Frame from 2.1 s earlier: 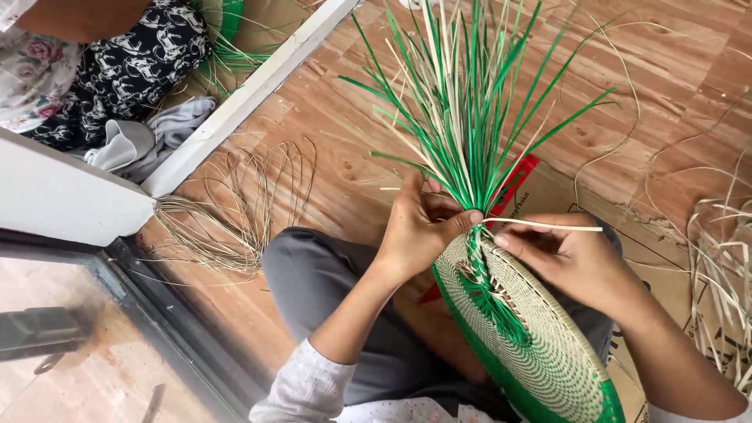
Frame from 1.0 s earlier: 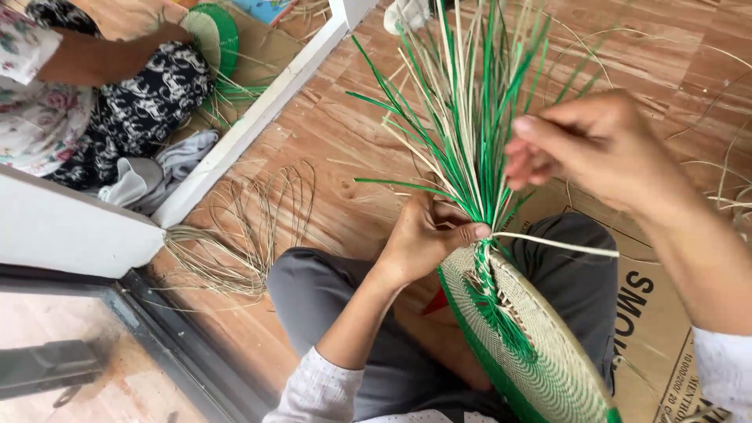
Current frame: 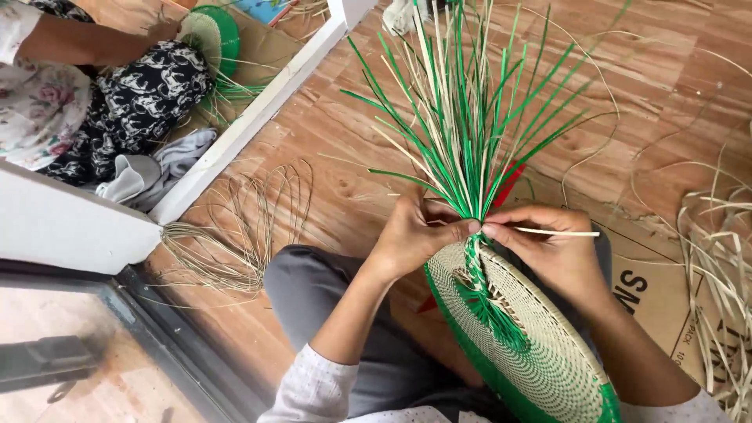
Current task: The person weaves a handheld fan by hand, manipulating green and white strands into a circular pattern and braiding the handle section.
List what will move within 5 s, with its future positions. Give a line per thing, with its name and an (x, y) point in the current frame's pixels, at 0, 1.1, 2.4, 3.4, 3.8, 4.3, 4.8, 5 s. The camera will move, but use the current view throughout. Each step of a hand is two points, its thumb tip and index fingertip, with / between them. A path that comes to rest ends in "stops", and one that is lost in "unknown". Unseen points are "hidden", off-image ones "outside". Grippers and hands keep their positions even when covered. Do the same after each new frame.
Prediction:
left hand: (477, 229)/(452, 186) (484, 231)/(480, 221) (488, 224)/(460, 190) (465, 217)/(441, 188) (465, 219)/(443, 188) (467, 231)/(448, 215) (488, 233)/(466, 209) (492, 237)/(466, 210)
right hand: (488, 230)/(491, 220) (506, 201)/(512, 190) (495, 235)/(498, 231) (518, 243)/(537, 226) (487, 246)/(484, 239) (503, 224)/(500, 219) (489, 193)/(514, 194) (485, 182)/(517, 197)

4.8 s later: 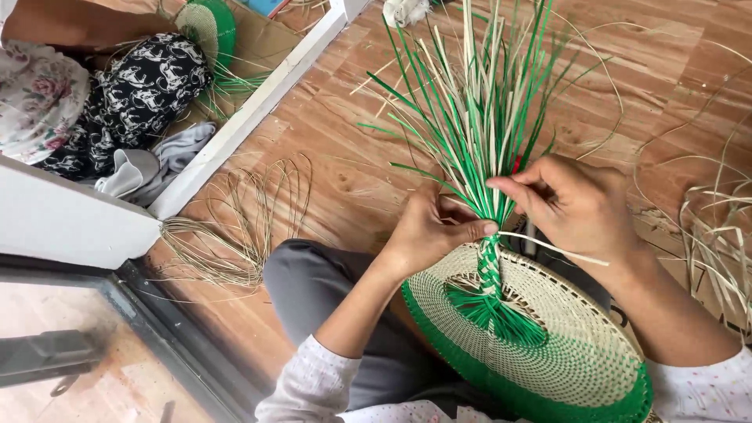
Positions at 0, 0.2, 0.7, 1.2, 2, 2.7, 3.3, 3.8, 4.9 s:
green and white woven fan: (491, 288) (495, 289) (486, 288) (482, 279) (483, 285) (489, 286) (487, 270) (492, 265) (459, 256)
left hand: (494, 228)/(472, 204) (499, 233)/(472, 205) (479, 230)/(460, 196) (475, 214)/(453, 185) (479, 215)/(458, 212) (484, 215)/(482, 212) (480, 209)/(456, 166) (471, 198)/(457, 160) (446, 110)/(443, 126)
right hand: (496, 188)/(523, 189) (492, 176)/(525, 191) (512, 188)/(511, 171) (494, 226)/(500, 219) (509, 244)/(481, 237) (495, 223)/(492, 220) (485, 216)/(493, 198) (476, 207)/(482, 203) (449, 207)/(454, 205)

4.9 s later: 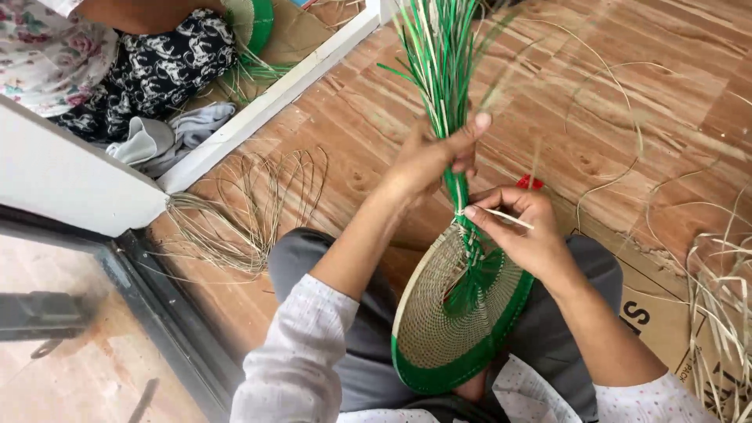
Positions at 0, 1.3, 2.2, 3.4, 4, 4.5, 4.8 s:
green and white woven fan: (472, 261) (465, 257) (472, 261) (463, 273) (467, 284) (461, 283) (455, 280)
left hand: (484, 116)/(475, 131) (462, 206)/(456, 200) (472, 228)/(476, 230) (457, 200)/(467, 201) (464, 188)/(476, 187) (470, 228)/(451, 232) (459, 216)/(441, 224)
right hand: (467, 212)/(473, 211) (468, 212)/(474, 209) (475, 216)/(481, 214) (468, 227)/(475, 224) (458, 238)/(473, 217) (453, 231)/(473, 216) (462, 250)/(472, 216)

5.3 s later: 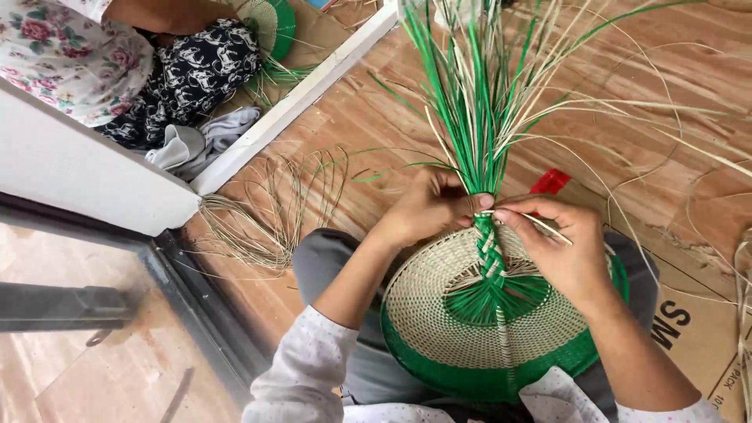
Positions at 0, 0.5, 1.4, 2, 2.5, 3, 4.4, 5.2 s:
green and white woven fan: (493, 273) (486, 278) (459, 275) (458, 264) (460, 263) (459, 264) (465, 276) (369, 26)
left hand: (492, 206)/(478, 211) (498, 226)/(488, 216) (472, 250)/(470, 234) (440, 188)/(438, 196) (436, 198)/(448, 185) (435, 188)/(442, 195) (451, 209)/(442, 212) (343, 96)/(333, 87)
right hand: (495, 215)/(497, 212) (494, 219)/(498, 221) (465, 201)/(468, 203) (457, 205)/(460, 202) (456, 206)/(455, 203) (455, 204)/(453, 204) (460, 204)/(461, 206) unknown

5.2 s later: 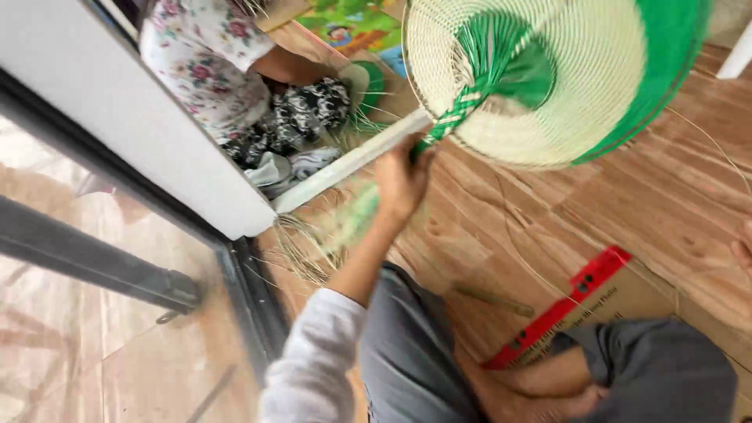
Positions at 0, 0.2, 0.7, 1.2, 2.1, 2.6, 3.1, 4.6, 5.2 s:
green and white woven fan: (472, 96) (464, 67) (482, 74) (487, 99) (626, 135) (647, 150) (663, 151) (675, 155) (674, 155)
left hand: (438, 147)/(430, 139) (468, 137)/(466, 144) (490, 169)/(502, 166) (502, 207)/(515, 209) (592, 238)/(601, 253) (622, 234)/(620, 232) (667, 236)/(648, 246) (642, 242)/(628, 235) (631, 243)/(628, 228)

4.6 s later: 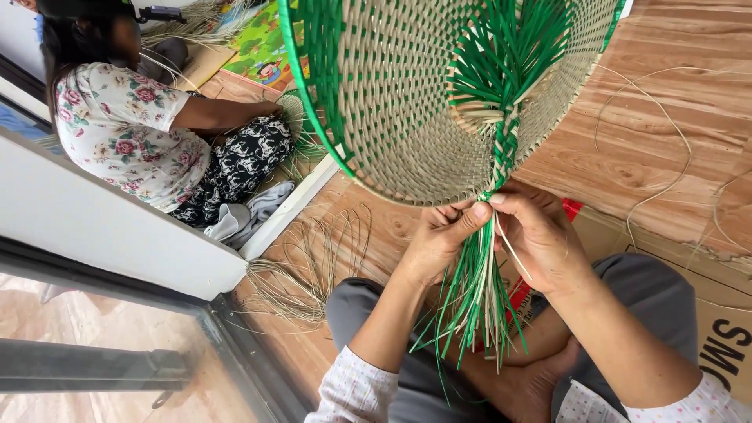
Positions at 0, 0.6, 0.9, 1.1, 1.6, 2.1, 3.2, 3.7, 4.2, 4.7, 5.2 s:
green and white woven fan: (508, 123) (507, 123) (490, 117) (477, 113) (518, 126) (414, 123) (472, 267) (448, 283) (536, 300) (503, 312) (486, 317)
left hand: (503, 205)/(500, 200) (501, 207)/(502, 194) (489, 203)/(503, 196) (483, 201)/(500, 202) (506, 203)/(514, 194) (442, 201)/(457, 195) (437, 252)/(426, 251) (420, 233)/(437, 225) (398, 256)/(398, 247) (481, 261)/(481, 247) (475, 260)/(473, 271)
right hand: (489, 199)/(482, 193) (492, 197)/(486, 196) (491, 200)/(481, 192) (495, 204)/(480, 189) (494, 192)/(487, 199) (534, 215)/(513, 192) (437, 269)/(438, 249) (434, 270)/(433, 256) (557, 236)/(542, 231) (530, 258)/(517, 257) (510, 274)/(499, 261)

